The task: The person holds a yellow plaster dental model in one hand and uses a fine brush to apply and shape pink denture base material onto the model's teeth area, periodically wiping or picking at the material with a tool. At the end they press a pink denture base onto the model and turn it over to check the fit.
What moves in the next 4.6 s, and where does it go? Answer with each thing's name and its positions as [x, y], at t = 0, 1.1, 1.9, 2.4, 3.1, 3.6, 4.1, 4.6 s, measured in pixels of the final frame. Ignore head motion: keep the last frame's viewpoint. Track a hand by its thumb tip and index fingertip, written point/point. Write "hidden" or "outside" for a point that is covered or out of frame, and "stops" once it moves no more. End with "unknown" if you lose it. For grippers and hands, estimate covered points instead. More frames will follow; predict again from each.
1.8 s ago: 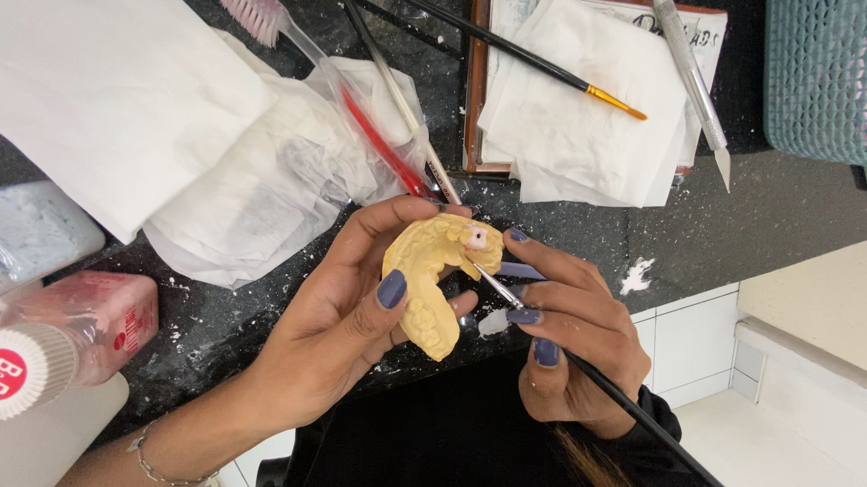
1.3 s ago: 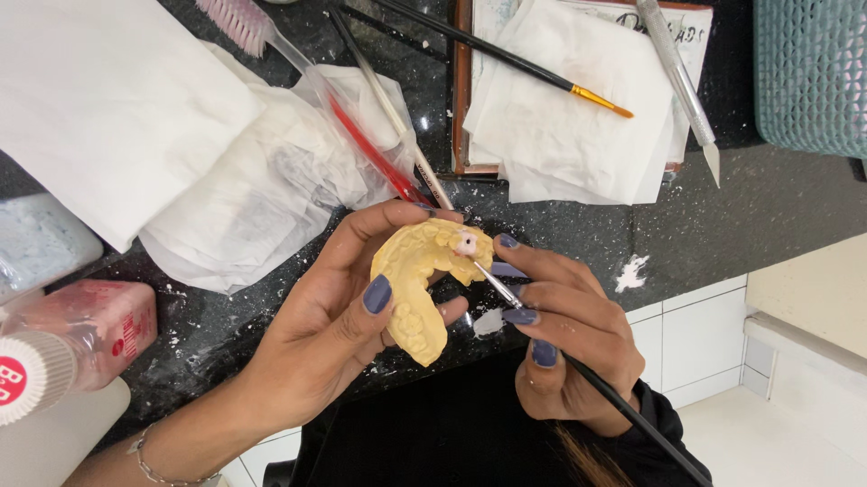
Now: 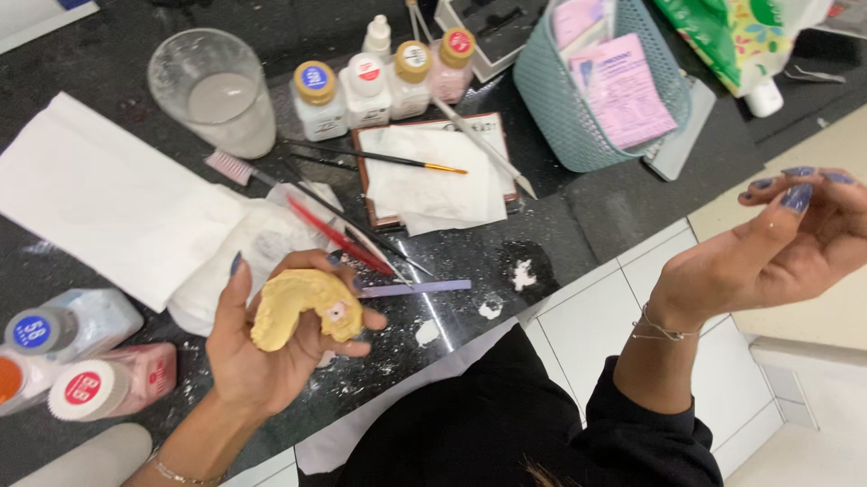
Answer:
yellow plaster dental model: [301, 298] [307, 301] [321, 244] [295, 225] [304, 245] [290, 249] [313, 244] [323, 247]
pink dental model: hidden [631, 133] [511, 205] [445, 244] [456, 235] [460, 257] [399, 284] [384, 288]
pink printed paper slips: [623, 92] [670, 12] [585, 37] stops
left hand: [237, 262]/[329, 265] [269, 295]/[330, 260] [274, 232]/[334, 198] [261, 235]/[301, 184] [248, 230]/[342, 211] [236, 238]/[328, 214] [286, 260]/[323, 205] [293, 269]/[338, 218]
right hand: [798, 200]/[812, 189] outside [698, 46]/[681, 33] [485, 199]/[411, 207] [502, 191]/[428, 194] [465, 302]/[439, 215] [380, 337]/[403, 237] [365, 342]/[382, 248]

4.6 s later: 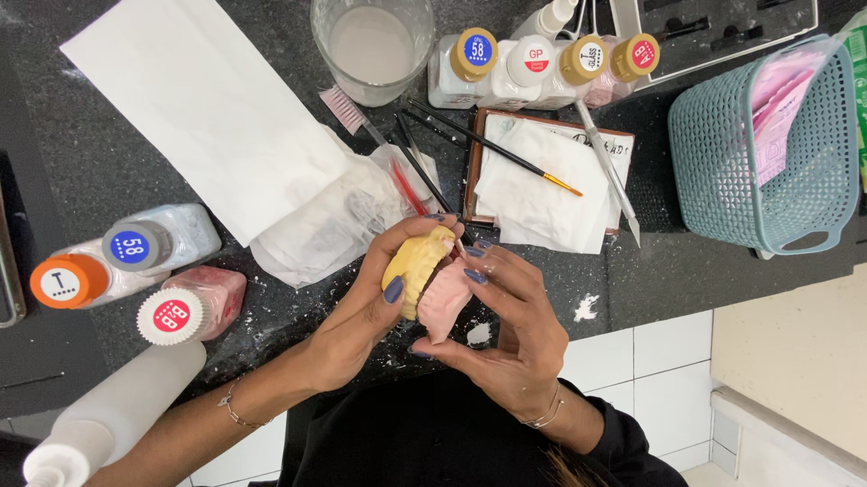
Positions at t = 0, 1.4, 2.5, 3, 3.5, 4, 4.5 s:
yellow plaster dental model: [416, 262] [416, 305] [431, 321] [439, 323] [435, 317] [429, 306] [429, 268]
pink dental model: [446, 298] [441, 331] [445, 352] [450, 351] [452, 343] [427, 343] [421, 302]
left hand: [390, 290]/[431, 224] [440, 382]/[435, 291] [420, 373]/[439, 295] [427, 371]/[444, 295] [436, 381]/[441, 292] [405, 362]/[411, 272] [414, 332]/[418, 236]
right hand: [419, 354]/[471, 279] [416, 364]/[453, 339] [458, 374]/[487, 296] [466, 367]/[483, 303] [458, 362]/[481, 289] [426, 375]/[474, 295] [434, 328]/[467, 248]

